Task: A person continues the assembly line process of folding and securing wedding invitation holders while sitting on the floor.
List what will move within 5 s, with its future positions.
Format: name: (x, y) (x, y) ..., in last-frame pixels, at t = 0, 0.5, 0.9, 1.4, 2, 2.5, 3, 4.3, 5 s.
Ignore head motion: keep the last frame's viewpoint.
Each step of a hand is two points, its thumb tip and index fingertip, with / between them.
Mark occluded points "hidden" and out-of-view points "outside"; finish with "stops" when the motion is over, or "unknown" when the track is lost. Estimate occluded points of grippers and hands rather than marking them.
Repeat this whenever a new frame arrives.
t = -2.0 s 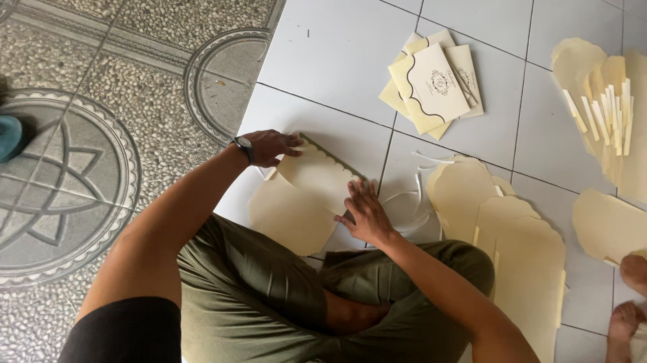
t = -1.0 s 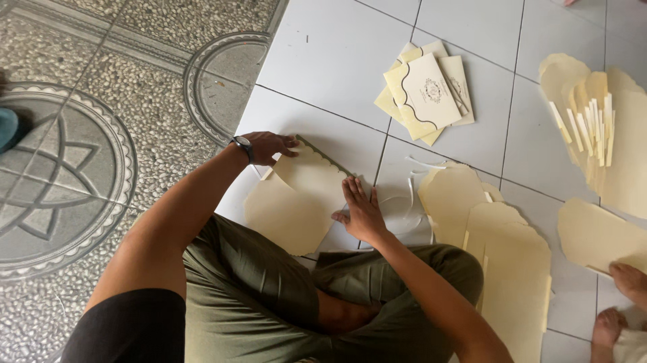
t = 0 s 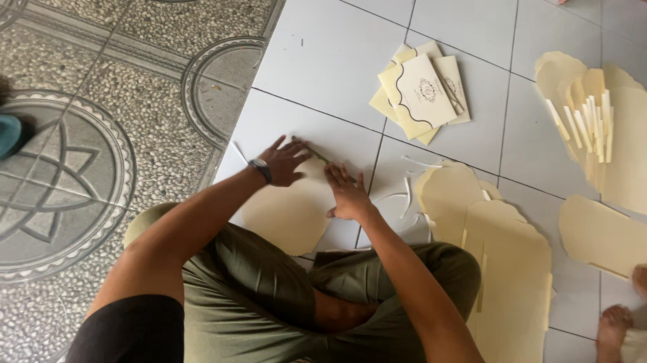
cream invitation holder with scalloped flap: (293, 200) (301, 203) (314, 173) (356, 167) (359, 160) (360, 161) (356, 190) (361, 200) (361, 176)
white tape backing strip: hidden hidden hidden hidden (347, 183) (347, 184) (350, 183) hidden (286, 143)
left hand: (304, 176)/(312, 154) (319, 188)/(322, 152) (293, 142)/(293, 141) (322, 146)/(315, 136) (332, 161)/(324, 141) (328, 156)/(322, 140) (349, 179)/(346, 178) (342, 178)/(338, 182) (266, 133)/(268, 135)
right hand: (326, 216)/(326, 169) (328, 215)/(342, 179) (346, 189)/(365, 167) (342, 189)/(341, 177) (360, 183)/(360, 176) (360, 180)/(359, 177) (353, 184)/(350, 182) (349, 187)/(346, 185) (365, 179)/(366, 177)

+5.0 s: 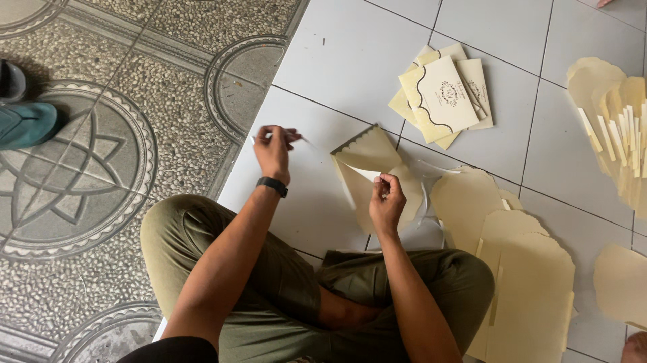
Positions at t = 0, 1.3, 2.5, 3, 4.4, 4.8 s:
cream invitation holder with scalloped flap: (374, 176) (383, 176) (385, 176) (387, 177) (388, 177) (341, 181)
white tape backing strip: (301, 139) (262, 161) stops
left hand: (282, 129)/(283, 131) (334, 172)/(333, 167) (335, 165)/(348, 155) (373, 161)/(384, 154) (389, 171)/(398, 149) (327, 186)/(308, 156)
right hand: (378, 180)/(380, 178) (350, 208)/(347, 188) (343, 204)/(343, 188) (343, 203)/(343, 186) (349, 216)/(348, 192) (370, 199)/(390, 188)

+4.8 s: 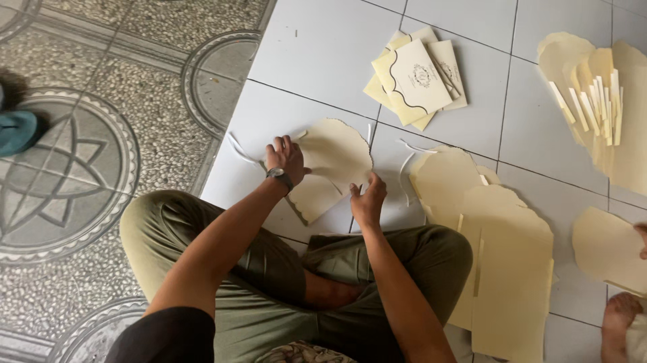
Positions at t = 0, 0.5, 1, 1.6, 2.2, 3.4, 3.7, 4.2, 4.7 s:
cream invitation holder with scalloped flap: (323, 169) (326, 162) (339, 163) (329, 188) (325, 185) (319, 163) stops
left hand: (311, 175)/(291, 147) (302, 138)/(301, 136) (309, 134)/(316, 126) (304, 138)/(311, 135) (327, 151)/(316, 161) (309, 192)/(324, 162) (305, 193)/(321, 160) (289, 195)/(315, 156) (289, 196)/(308, 156)
right hand: (353, 185)/(371, 174) (357, 179)/(369, 165) (384, 174)/(385, 165) (388, 181)/(375, 173) (348, 178)/(353, 180) (321, 193)/(316, 187) (327, 208)/(319, 188) (347, 199)/(348, 178) (343, 178)/(348, 142)

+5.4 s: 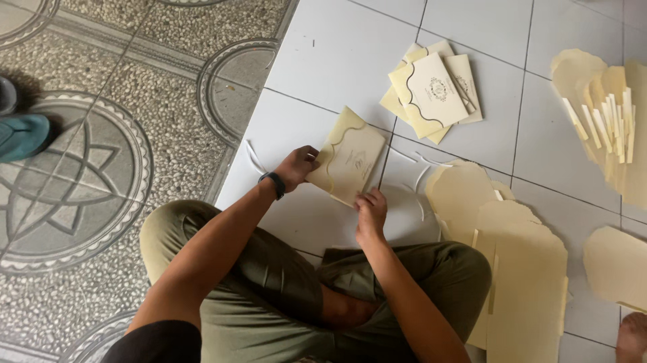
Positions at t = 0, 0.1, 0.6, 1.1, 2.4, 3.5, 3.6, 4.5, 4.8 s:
cream invitation holder with scalloped flap: (348, 156) (349, 148) (363, 131) (427, 96) stops
cream invitation holder with scalloped flap: (617, 267) (617, 267) (617, 267) (617, 267) (502, 150) (328, 164) (329, 161) (344, 150) (343, 145)
left hand: (323, 164)/(321, 154) (325, 163)/(325, 154) (350, 175)/(349, 161) (323, 208)/(330, 165) (325, 189)/(328, 165) (299, 143)/(299, 145) (297, 143)/(297, 145) (305, 183)/(303, 172) (309, 167)/(296, 169)
right hand: (355, 198)/(372, 190) (361, 184)/(381, 186) (387, 165)/(391, 160) (453, 128)/(447, 137) (502, 186)/(504, 184) (377, 201)/(373, 171) (367, 196)/(369, 167) (363, 194)/(364, 182) (368, 186)/(375, 178)

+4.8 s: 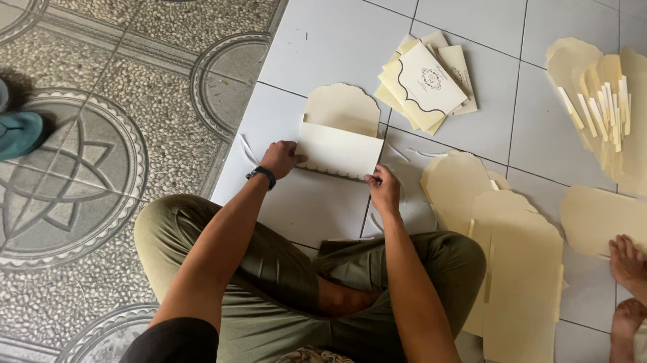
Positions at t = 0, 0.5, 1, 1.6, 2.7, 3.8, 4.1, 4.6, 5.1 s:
left hand: (306, 158)/(294, 160) (307, 158)/(310, 145) (320, 171)/(311, 145) (302, 150)/(307, 138) (303, 151)/(306, 128) (326, 172)/(312, 137) (327, 176)/(313, 137) (306, 175)/(313, 139) (301, 174)/(311, 141)
right hand: (366, 176)/(373, 167) (359, 170)/(380, 153) (357, 172)/(362, 158) (352, 173)/(362, 157) (347, 173)/(354, 154) (334, 172)/(356, 152) (332, 175)/(364, 144) (362, 183)/(364, 152) (367, 185)/(366, 153)

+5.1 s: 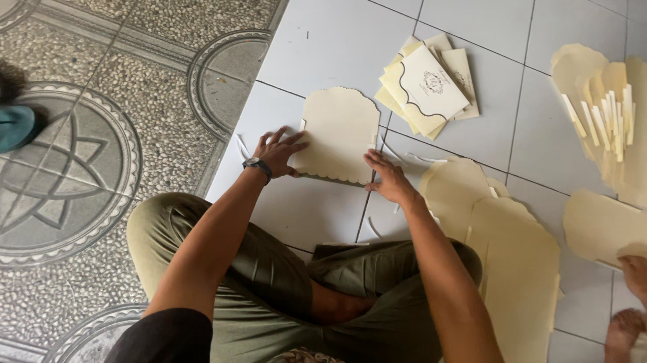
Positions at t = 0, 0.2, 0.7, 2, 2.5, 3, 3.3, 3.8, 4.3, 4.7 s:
cream invitation holder with scalloped flap: (338, 136) (340, 138) (333, 159) (313, 137) (307, 132) (307, 114) (310, 107) (313, 106) (314, 105) (301, 104)
left hand: (297, 177)/(308, 144) (303, 175)/(312, 147) (308, 160)/(304, 151) (319, 171)/(312, 162) (334, 175)/(331, 161) (339, 176)/(341, 163) (337, 176)/(340, 165) (338, 176)/(340, 165) (338, 176)/(339, 167) (337, 170)/(338, 164)
right hand: (364, 190)/(364, 158) (357, 187)/(364, 166) (360, 186)/(381, 163) (349, 182)/(359, 166) (338, 182)/(341, 180) stops

